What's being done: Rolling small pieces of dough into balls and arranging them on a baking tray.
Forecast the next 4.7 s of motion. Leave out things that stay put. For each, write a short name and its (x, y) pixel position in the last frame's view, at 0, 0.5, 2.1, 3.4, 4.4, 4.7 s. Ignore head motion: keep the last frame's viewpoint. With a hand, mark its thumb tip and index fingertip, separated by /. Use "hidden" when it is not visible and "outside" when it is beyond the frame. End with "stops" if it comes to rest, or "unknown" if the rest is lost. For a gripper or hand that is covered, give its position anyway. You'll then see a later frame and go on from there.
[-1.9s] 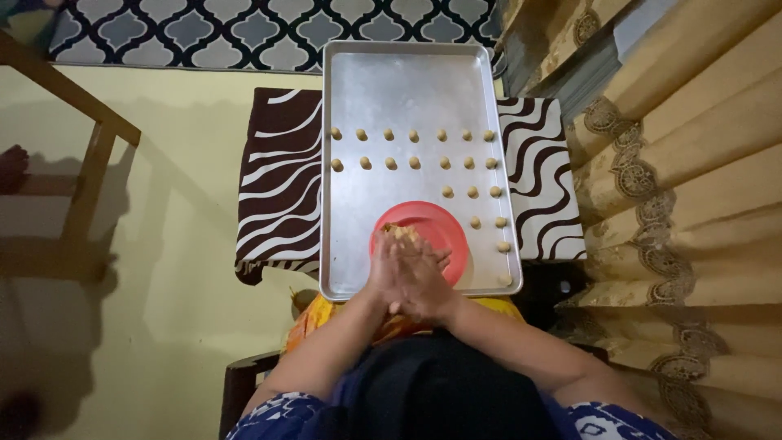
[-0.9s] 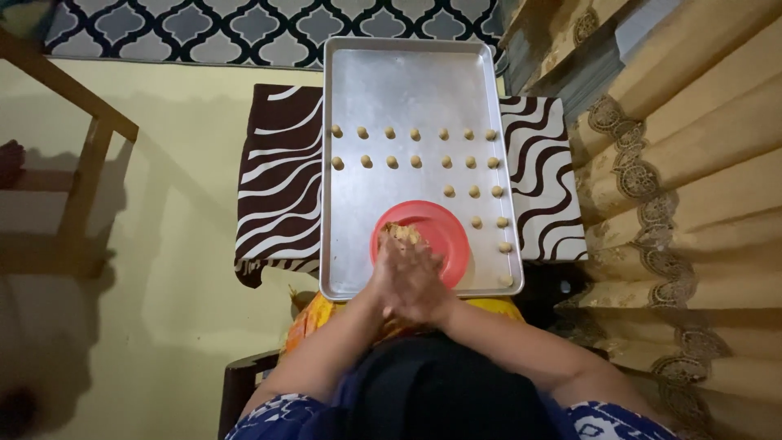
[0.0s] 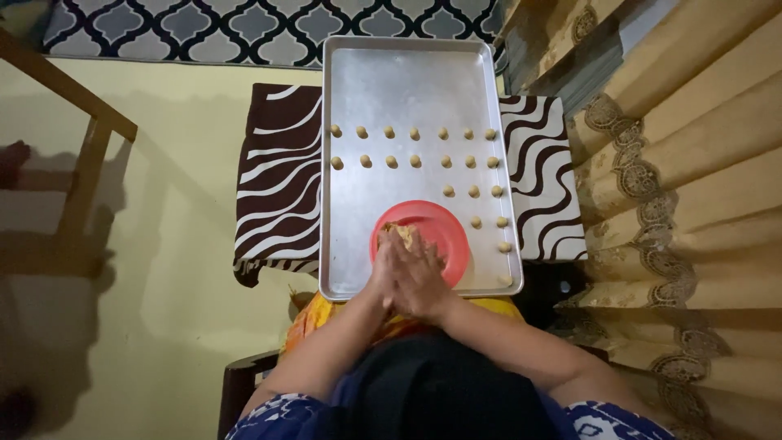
left hand: (376, 223)/(425, 233) (348, 231)/(416, 224) (380, 231)/(426, 224) (382, 231)/(442, 241) (383, 231)/(430, 247) (424, 245)/(422, 229)
right hand: (376, 298)/(389, 237) (458, 236)/(450, 210) (395, 282)/(410, 236) (397, 313)/(398, 259) (404, 305)/(403, 248) (395, 294)/(399, 242)

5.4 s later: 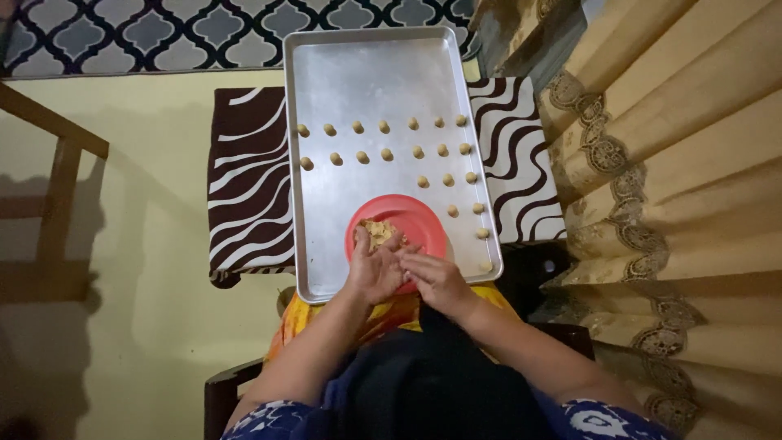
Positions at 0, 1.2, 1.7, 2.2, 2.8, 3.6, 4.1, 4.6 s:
left hand: (351, 229)/(399, 235) (385, 238)/(375, 217) (387, 241)/(378, 218) (388, 241)/(379, 220) (389, 243)/(381, 221) (383, 241)/(380, 220) (366, 236)/(366, 214) (382, 240)/(382, 222)
right hand: (408, 271)/(398, 259) (462, 240)/(461, 231) (453, 245)/(452, 228) (452, 238)/(457, 230) (470, 253)/(459, 236) (501, 230)/(498, 220) (392, 255)/(389, 233) (389, 252)/(388, 243)

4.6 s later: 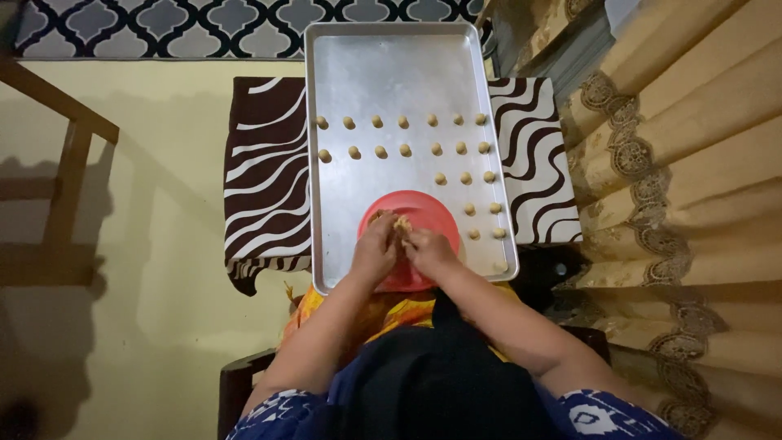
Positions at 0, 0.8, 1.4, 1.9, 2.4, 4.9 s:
small crumbly piece of dough: (402, 226) (394, 239) (387, 249) (390, 249) (400, 260) (396, 248)
left hand: (398, 235)/(398, 217) (409, 223)/(423, 218) (345, 213)/(399, 210) (354, 213)/(402, 211) (365, 213)/(424, 215) (378, 199)/(439, 207)
right hand: (403, 247)/(402, 239) (411, 259)/(402, 256) (412, 239)/(412, 233) (398, 252)/(389, 240) (394, 242)/(404, 201) (383, 248)/(416, 195)

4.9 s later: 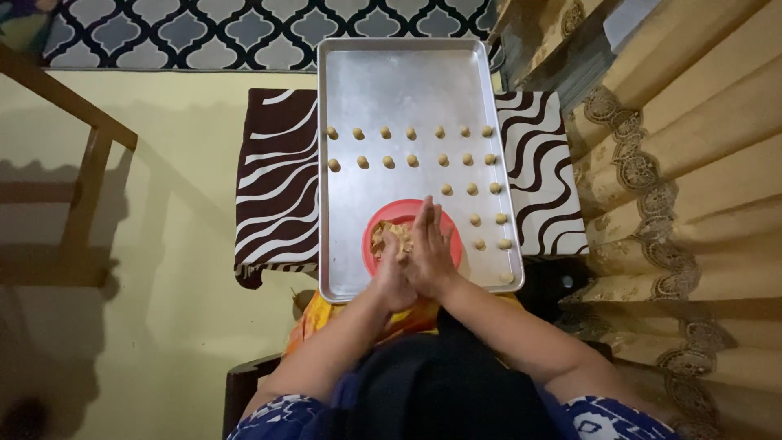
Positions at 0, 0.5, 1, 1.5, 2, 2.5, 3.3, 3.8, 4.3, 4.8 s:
left hand: (385, 207)/(445, 215) (391, 275)/(412, 219) (450, 229)/(440, 214) (371, 222)/(433, 222) (374, 225)/(426, 230) (375, 225)/(429, 232) (407, 233)/(432, 224) (407, 240)/(363, 238) (377, 226)/(425, 236) (376, 227)/(434, 240)
right hand: (389, 256)/(423, 204) (383, 298)/(407, 228) (375, 327)/(388, 247) (386, 325)/(391, 253) (384, 310)/(402, 239) (393, 292)/(411, 226) (380, 338)/(384, 258) (383, 336)/(394, 251) (389, 314)/(402, 247) (395, 317)/(402, 241)

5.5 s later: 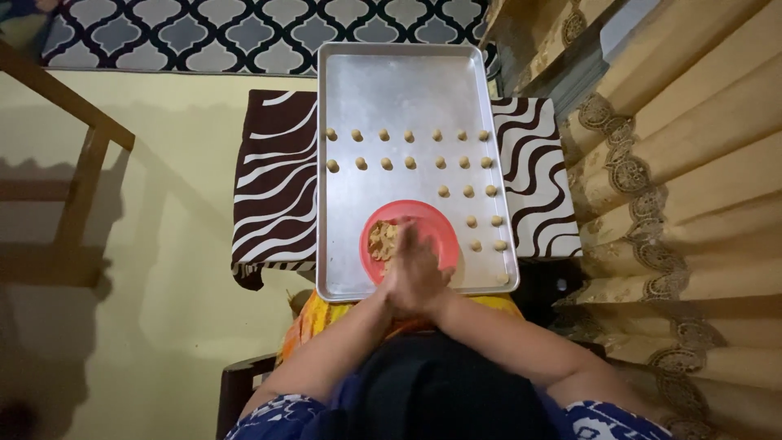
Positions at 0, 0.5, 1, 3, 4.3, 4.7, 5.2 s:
left hand: (426, 236)/(404, 227) (425, 258)/(411, 236) (384, 253)/(409, 230) (375, 225)/(415, 246) (366, 270)/(370, 249) (375, 301)/(383, 239) (386, 269)/(409, 213)
right hand: (370, 309)/(397, 234) (385, 280)/(417, 218) (379, 300)/(399, 238) (382, 306)/(393, 245) (386, 276)/(403, 226) (393, 270)/(413, 217) (370, 299)/(384, 245)

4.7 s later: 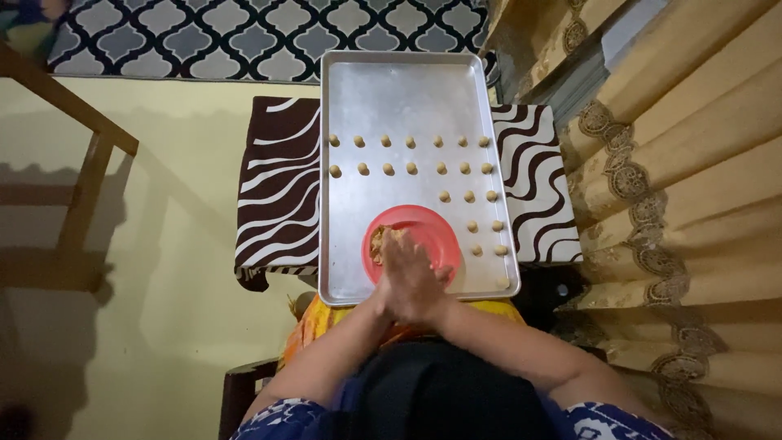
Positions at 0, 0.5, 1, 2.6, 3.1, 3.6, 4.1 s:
left hand: (377, 305)/(385, 244) (388, 273)/(411, 217) (365, 270)/(385, 239) (373, 270)/(386, 235) (374, 232)/(425, 238) (382, 300)/(380, 244) (371, 249)/(401, 224)
right hand: (395, 274)/(415, 222) (372, 303)/(386, 250) (442, 274)/(418, 238) (443, 287)/(428, 246) (376, 310)/(380, 252) (387, 284)/(397, 235) (377, 311)/(383, 253)

